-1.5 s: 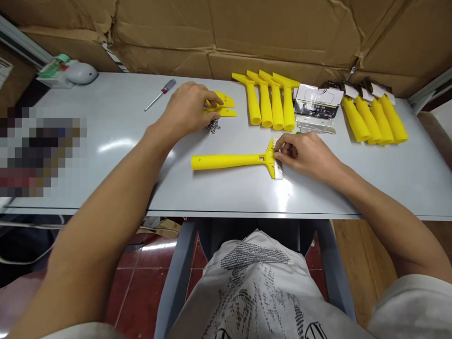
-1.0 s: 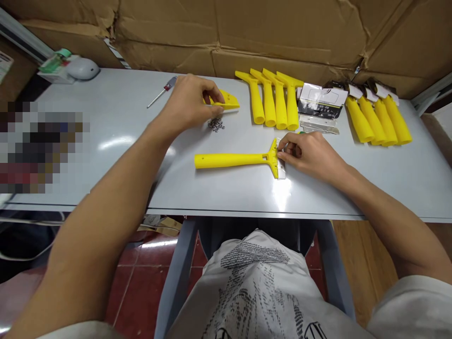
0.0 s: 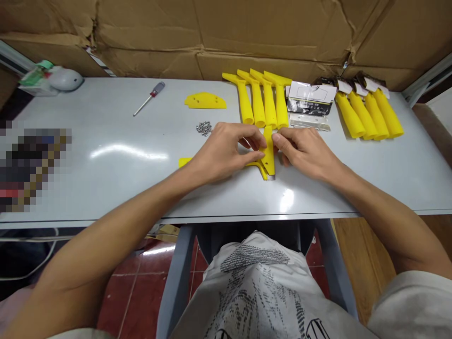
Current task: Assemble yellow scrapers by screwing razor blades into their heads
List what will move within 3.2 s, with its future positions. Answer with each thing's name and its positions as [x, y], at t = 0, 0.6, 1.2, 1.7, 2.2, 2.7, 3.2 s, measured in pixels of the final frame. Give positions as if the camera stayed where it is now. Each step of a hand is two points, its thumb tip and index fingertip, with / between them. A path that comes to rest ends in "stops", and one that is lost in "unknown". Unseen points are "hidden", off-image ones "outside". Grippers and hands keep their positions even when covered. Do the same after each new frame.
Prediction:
yellow scraper handle: [251, 164] [247, 162] [246, 156] [244, 152] [243, 146] [249, 154] [249, 152]
yellow cover plate: [268, 151] [269, 157] [270, 149] [267, 144] [264, 140] stops
metal razor blade: [272, 164] [272, 164] [273, 153] [274, 142] [272, 139] stops
left hand: [262, 154]/[263, 154] [255, 172]/[262, 140] [255, 161]/[259, 133] [276, 152]/[261, 135] [282, 153]/[261, 138] [279, 152]/[269, 141] [280, 151]/[262, 136]
right hand: [269, 139]/[276, 155] [267, 155]/[275, 161] [253, 143]/[270, 153] [253, 141]/[272, 135] [258, 136]/[265, 137] [258, 139]/[267, 139] [259, 145]/[271, 144]

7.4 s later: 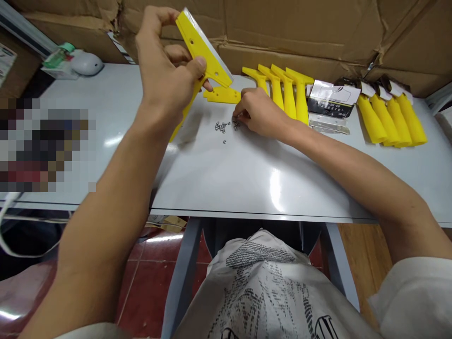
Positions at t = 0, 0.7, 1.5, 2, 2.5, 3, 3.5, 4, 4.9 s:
yellow scraper handle: [191, 100] [191, 97] [193, 104] [245, 143] [249, 147] [261, 150] [262, 152] [271, 146] [258, 143]
yellow cover plate: [202, 51] [201, 53] [214, 72] [265, 129] [270, 135] [290, 146] [293, 149] [286, 137] [275, 130]
metal razor blade: [208, 44] [208, 46] [221, 67] [274, 128] [277, 135] [298, 147] [302, 150] [296, 137] [283, 129]
left hand: [215, 69]/[180, 24] [217, 70]/[183, 29] [235, 84]/[212, 57] [268, 134]/[263, 124] [279, 144]/[266, 133] [296, 156]/[278, 130] [301, 157]/[278, 134] [302, 149]/[278, 125] [274, 136]/[268, 120]
right hand: [243, 118]/[237, 122] [222, 128]/[228, 130] [270, 124]/[275, 127] [300, 143]/[286, 149] [297, 139]/[290, 147] [283, 140]/[293, 140] [288, 143]/[290, 144] [308, 115]/[295, 138] [300, 147]/[292, 154]

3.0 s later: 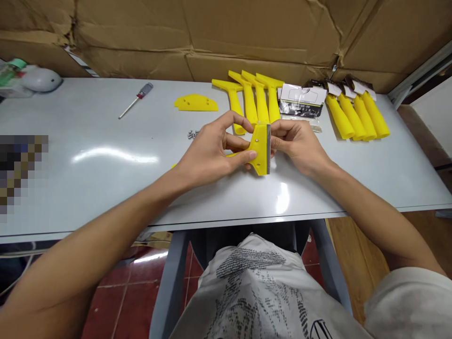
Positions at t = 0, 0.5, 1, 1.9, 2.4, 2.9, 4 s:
yellow scraper handle: [232, 155] [232, 157] [240, 151] [232, 148] [233, 151] stops
yellow cover plate: [260, 150] [263, 152] [255, 141] [247, 134] [246, 137] [250, 140] [258, 147]
metal razor blade: [268, 150] [272, 152] [264, 140] [255, 133] [255, 136] [258, 139] hidden
small metal screw: hidden hidden hidden hidden [269, 146] [267, 136] [257, 141]
left hand: [267, 159]/[249, 134] [271, 159]/[248, 138] [269, 151]/[247, 130] [247, 141]/[239, 125] [247, 144]/[238, 129] [251, 147]/[241, 132] [270, 155]/[251, 140]
right hand: [250, 144]/[264, 143] [254, 147]/[262, 147] [265, 119]/[264, 142] [276, 148]/[270, 155] [274, 139]/[268, 148] [267, 134]/[262, 140] [261, 136]/[253, 138]

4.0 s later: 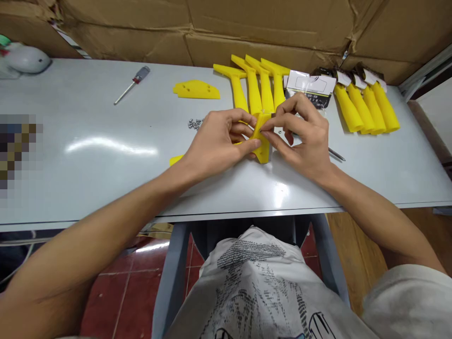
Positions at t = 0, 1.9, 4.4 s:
yellow scraper handle: [237, 145] [201, 130] [213, 121]
yellow cover plate: [262, 137] [261, 150] [278, 146]
metal razor blade: hidden [266, 149] [283, 144]
green and yellow screwdriver: [331, 152] [345, 75] hidden
left hand: [275, 147]/[255, 130] [254, 153]/[249, 153] [275, 138]/[261, 148]
right hand: [266, 126]/[257, 129] [273, 120]/[283, 66] unknown

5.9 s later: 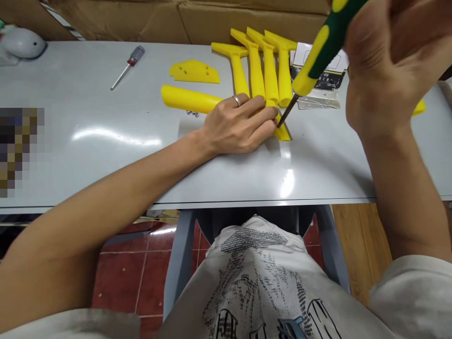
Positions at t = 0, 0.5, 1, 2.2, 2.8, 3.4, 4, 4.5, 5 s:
yellow scraper handle: [210, 104] [174, 86] [136, 68] [188, 92] [198, 102] [222, 104] [231, 144] [236, 144] [235, 144]
yellow cover plate: [282, 130] [260, 94] [230, 48] [262, 101] [267, 108] [282, 108] [266, 135] stops
metal razor blade: [287, 128] [266, 89] [237, 40] [271, 100] [279, 106] [294, 106] [273, 129] stops
green and yellow screwdriver: hidden hidden [286, 124] [324, 81] [317, 89] [321, 83] [347, 62] [325, 73] [314, 85]
small metal screw: hidden hidden hidden [261, 117] [266, 130] [279, 129] [269, 146] stops
left hand: [275, 122]/[266, 135] [250, 101]/[247, 106] [224, 63]/[215, 54] [251, 116]/[248, 119] [261, 130]/[248, 135] [263, 121]/[275, 114] [264, 125]/[260, 110] [265, 128]/[262, 116] [265, 127]/[263, 115]

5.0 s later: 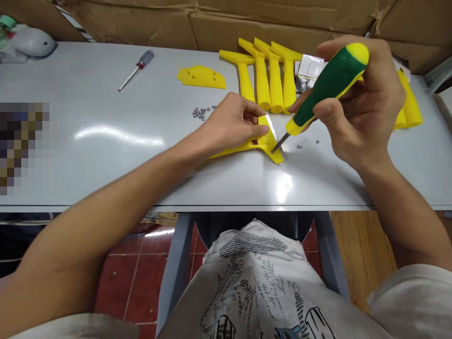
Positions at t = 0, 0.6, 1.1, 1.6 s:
green and yellow screwdriver: [321, 97] [300, 95] [288, 93] [302, 98]
left hand: [269, 133]/[267, 121] [267, 133]/[267, 130] [270, 132]/[264, 129] [266, 133]/[261, 130]
right hand: [307, 102]/[318, 49] [276, 122]/[276, 26] [269, 122]/[285, 39] [266, 123]/[296, 49]

